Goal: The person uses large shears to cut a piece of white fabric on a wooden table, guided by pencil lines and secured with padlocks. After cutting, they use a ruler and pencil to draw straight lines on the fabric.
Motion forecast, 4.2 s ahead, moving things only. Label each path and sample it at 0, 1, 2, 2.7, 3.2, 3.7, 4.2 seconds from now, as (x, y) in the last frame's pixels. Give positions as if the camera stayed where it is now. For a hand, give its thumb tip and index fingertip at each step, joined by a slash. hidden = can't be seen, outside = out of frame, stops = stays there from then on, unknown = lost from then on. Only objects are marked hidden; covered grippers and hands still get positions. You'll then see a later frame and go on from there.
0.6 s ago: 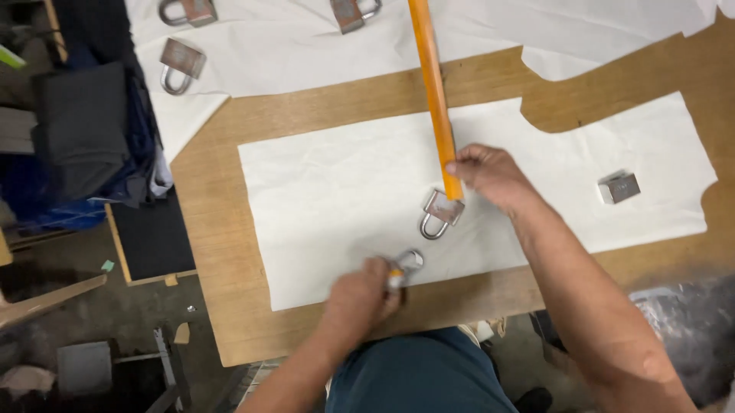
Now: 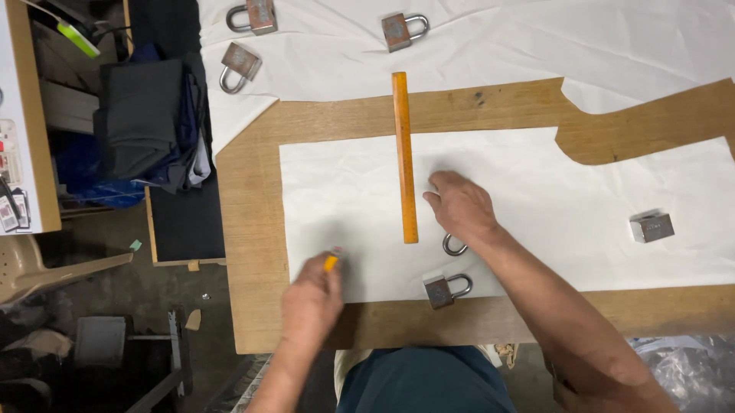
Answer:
orange ruler: (405, 157) (405, 157) (405, 157) (405, 157) (405, 158) (398, 136) (548, 124)
yellow pencil: (331, 262) (283, 177) (354, 142) (367, 176) (280, 266) (320, 293) (415, 259)
cut white fabric panel: (505, 218) (497, 212) (527, 212) (534, 203) (518, 220) (473, 221) (473, 221)
left hand: (335, 269)/(333, 253) (308, 187)/(287, 169) (355, 134)/(366, 142) (389, 196)/(380, 168) (308, 276)/(289, 254) (339, 303)/(330, 279) (433, 273)/(427, 252)
right hand: (428, 194)/(433, 183) (400, 194)/(404, 140) (395, 190)/(403, 140) (400, 194)/(405, 142) (403, 194)/(408, 143) (407, 192)/(423, 172) (575, 195)/(569, 176)

